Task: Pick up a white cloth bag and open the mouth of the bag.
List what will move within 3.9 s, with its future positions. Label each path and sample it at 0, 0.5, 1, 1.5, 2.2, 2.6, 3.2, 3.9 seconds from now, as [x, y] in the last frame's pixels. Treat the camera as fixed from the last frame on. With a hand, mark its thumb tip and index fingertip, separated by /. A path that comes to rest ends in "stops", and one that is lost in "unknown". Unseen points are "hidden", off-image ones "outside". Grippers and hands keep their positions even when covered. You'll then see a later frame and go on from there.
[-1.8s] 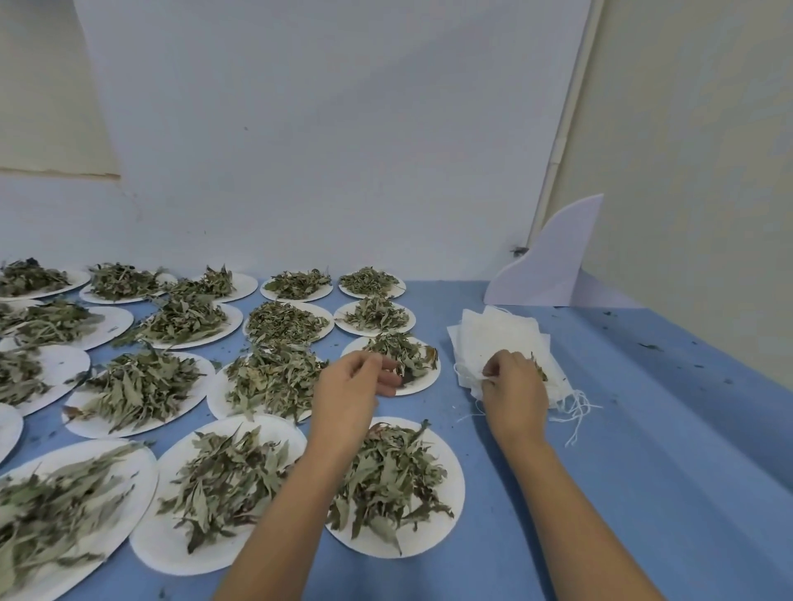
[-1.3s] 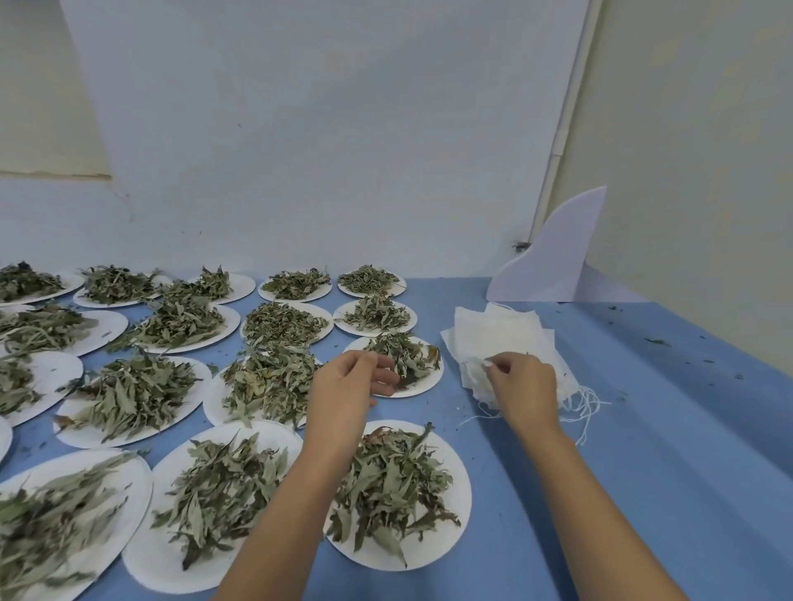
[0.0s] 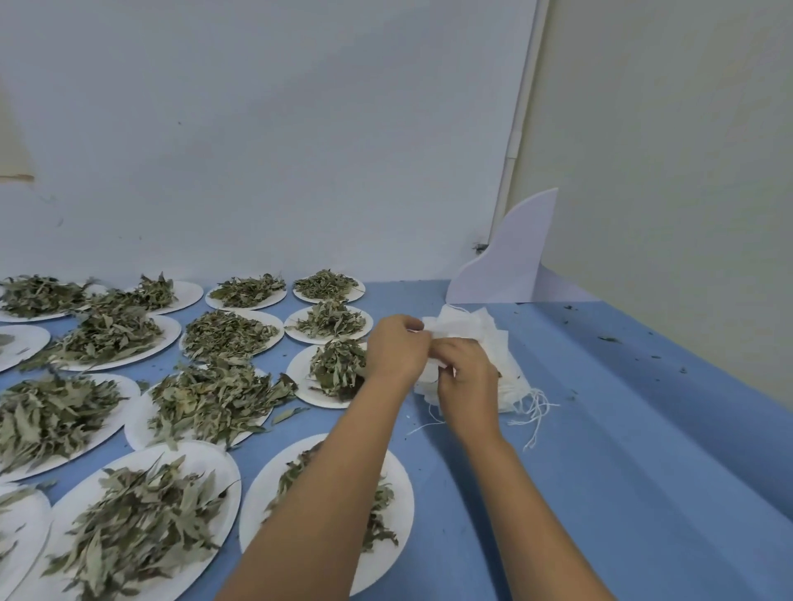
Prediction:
white cloth drawstring bag: [454, 332] [374, 316] [316, 344] [317, 351] [299, 355] [304, 361] [296, 352] [293, 370]
left hand: [426, 329]/[421, 322] [346, 303]/[356, 311] [277, 347]/[294, 332] [321, 365]/[319, 357] [314, 373]/[310, 371] [308, 374]/[307, 369] [268, 367]/[284, 350] [272, 387]/[270, 367]
right hand: [451, 373]/[421, 348] [459, 374]/[444, 354] [335, 300]/[321, 331] [315, 349]/[300, 360] [303, 366]/[292, 374] [323, 372]/[314, 342] [335, 364]/[323, 342] [346, 376]/[331, 329]

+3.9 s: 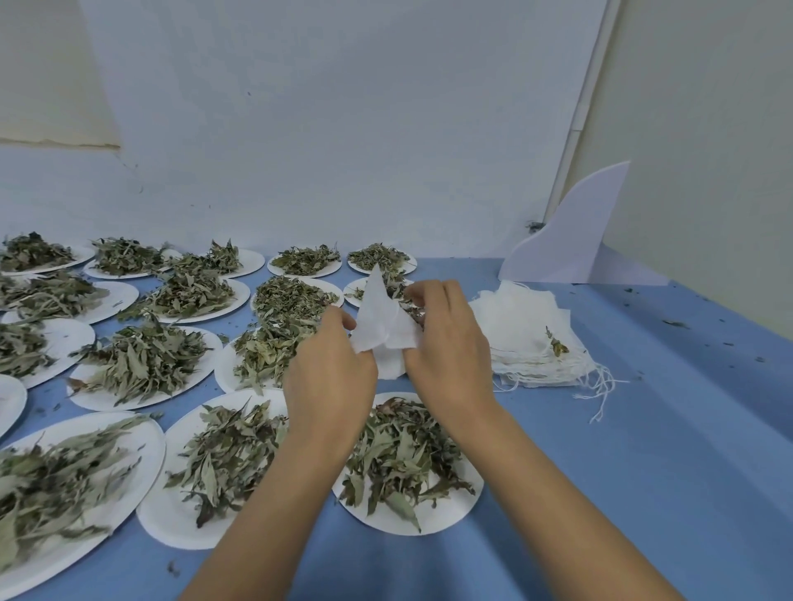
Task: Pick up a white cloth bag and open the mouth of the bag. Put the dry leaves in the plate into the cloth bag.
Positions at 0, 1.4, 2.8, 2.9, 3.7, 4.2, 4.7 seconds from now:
white cloth drawstring bag: [383, 322] [384, 343] [370, 346] [372, 344] [369, 353] [367, 363] [368, 360]
left hand: [353, 342]/[352, 322] [397, 367]/[385, 304] [383, 359]/[367, 318] [384, 357]/[368, 320] [376, 366]/[374, 324] [369, 376]/[375, 328] [381, 366]/[374, 320]
right hand: [421, 336]/[409, 290] [403, 344]/[381, 319] [397, 422]/[391, 387] [398, 450]/[380, 403] [400, 405]/[396, 397] [418, 380]/[408, 365] [420, 343]/[410, 333]

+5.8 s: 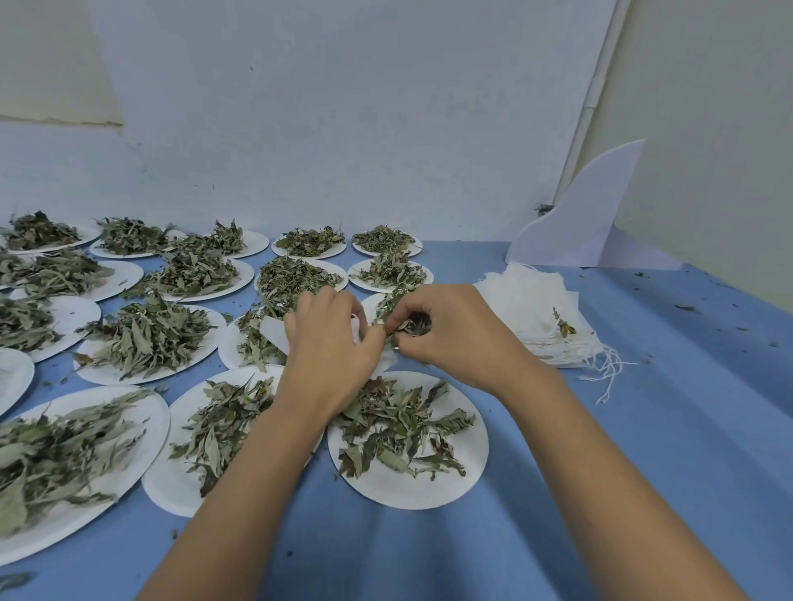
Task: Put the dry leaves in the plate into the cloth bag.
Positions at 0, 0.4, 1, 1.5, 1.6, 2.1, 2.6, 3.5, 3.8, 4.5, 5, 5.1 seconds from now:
white cloth drawstring bag: [372, 341] [370, 345] [363, 300] [353, 307] [349, 308] [374, 316] [373, 314] [382, 313] [379, 314] [387, 315] [367, 309] [361, 317]
left hand: [370, 315]/[364, 322] [367, 322]/[361, 313] [362, 273]/[367, 257] [371, 306]/[366, 322] [378, 305]/[376, 316] [389, 307]/[386, 305] [376, 306]/[378, 305] [392, 294]/[374, 307] [387, 307]/[366, 309] [389, 313]/[366, 308] [349, 321]/[346, 309] [333, 326]/[332, 313]
right hand: [401, 336]/[383, 332] [399, 337]/[380, 333] [409, 292]/[394, 286] [393, 330]/[383, 328] [395, 327]/[383, 326] [406, 312]/[392, 299] [398, 301]/[389, 311] [402, 305]/[395, 293] [408, 316]/[381, 286] [392, 316]/[396, 306] [392, 319]/[409, 347] [366, 331]/[394, 355]

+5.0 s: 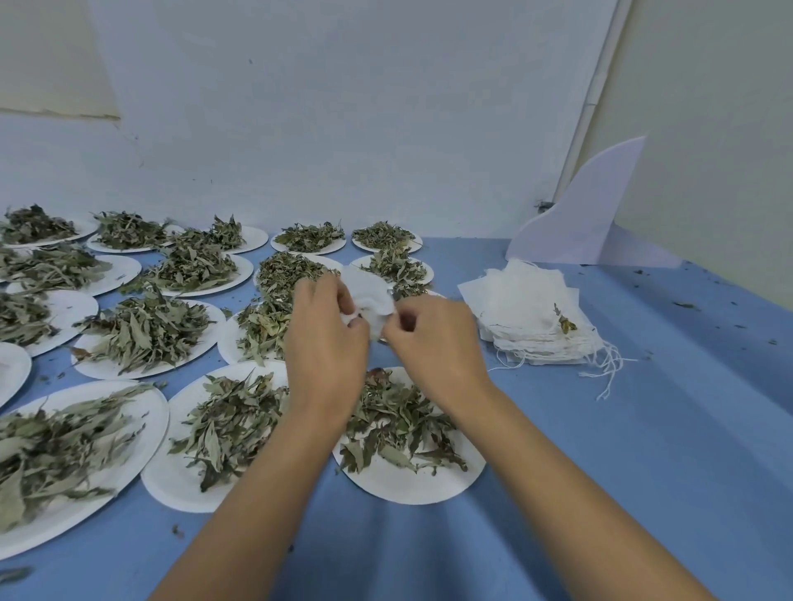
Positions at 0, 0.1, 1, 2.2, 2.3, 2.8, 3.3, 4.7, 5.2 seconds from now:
white cloth drawstring bag: [368, 304] [363, 312] [384, 319] [374, 319] [375, 317] [379, 313] [344, 312] [371, 345] [377, 342]
bunch of dry green leaves: [399, 424] [399, 424] [399, 424] [415, 403] [416, 388] [418, 351] [425, 347] [384, 326] [384, 320]
left hand: [350, 316]/[347, 304] [334, 321]/[334, 308] [361, 300]/[365, 304] [339, 287]/[345, 289] [339, 288]/[344, 286] [370, 308]/[382, 301] [402, 318]/[402, 323] [371, 321]/[366, 303] [375, 314]/[367, 298]
right hand: [394, 314]/[411, 342] [367, 326]/[396, 350] [379, 314]/[403, 328] [395, 379]/[367, 373] [398, 367]/[371, 360] [403, 331]/[392, 319] [413, 332]/[399, 318] [406, 321]/[386, 306] [399, 310]/[407, 323]

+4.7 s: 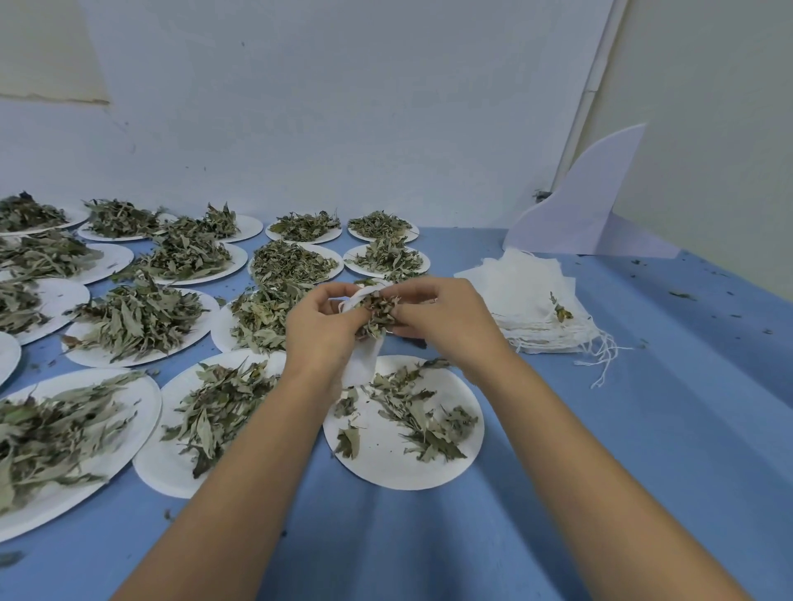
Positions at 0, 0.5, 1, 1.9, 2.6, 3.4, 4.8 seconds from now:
white cloth drawstring bag: [365, 332] [371, 330] [379, 322] [375, 318] [382, 300] [379, 297] [369, 295]
bunch of dry green leaves: [378, 313] [379, 307] [389, 311] [377, 316] [378, 310] [380, 302] [366, 298]
left hand: [366, 309]/[360, 290] [369, 301]/[361, 285] [382, 298]/[381, 292] [366, 297]/[360, 291] [372, 317]/[368, 317] [351, 273]/[366, 264] [334, 272]/[354, 264]
right hand: [400, 309]/[380, 293] [393, 297]/[401, 310] [403, 304]/[413, 317] [394, 297]/[401, 310] [386, 305]/[399, 321] [438, 364]/[430, 368] [337, 459]/[323, 363]

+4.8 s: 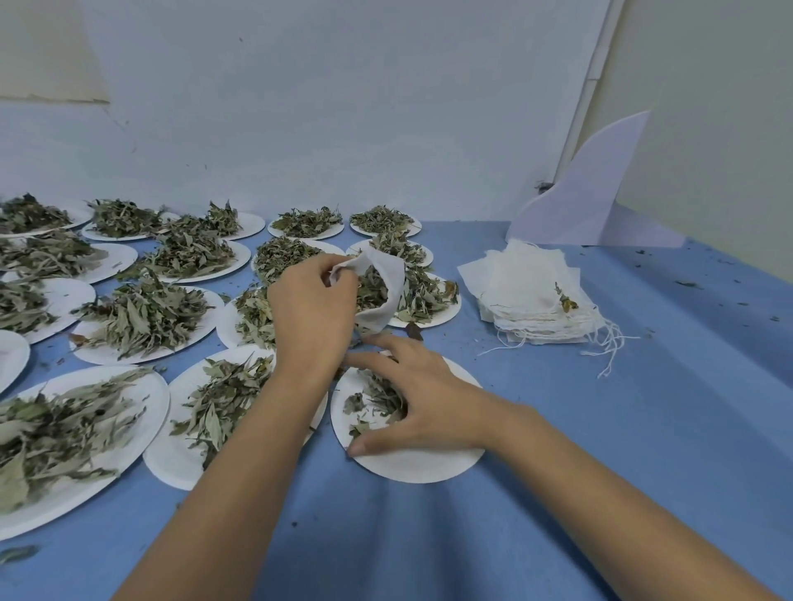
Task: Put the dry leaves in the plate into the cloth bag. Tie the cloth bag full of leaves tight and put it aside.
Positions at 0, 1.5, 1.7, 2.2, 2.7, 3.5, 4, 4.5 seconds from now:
white cloth drawstring bag: [373, 288] [416, 307] [419, 294] [410, 301] [407, 303] [401, 307] [385, 296] [388, 295]
bunch of dry green leaves: [370, 290] [435, 300] [436, 290] [427, 305] [428, 315] [411, 307] [394, 298] [392, 304]
left hand: [338, 265]/[358, 257] [417, 290]/[423, 317] [418, 287]/[427, 309] [409, 279]/[419, 283] [438, 272]/[440, 281] [413, 283]/[396, 278] [387, 275]/[375, 270] [394, 287]/[377, 270]
right hand: [345, 450]/[328, 356] [451, 265]/[438, 261] [452, 268]/[438, 258] [429, 289]/[412, 281] [447, 267]/[411, 278] [461, 241]/[446, 207] [416, 286]/[410, 284] [408, 312]/[408, 299]

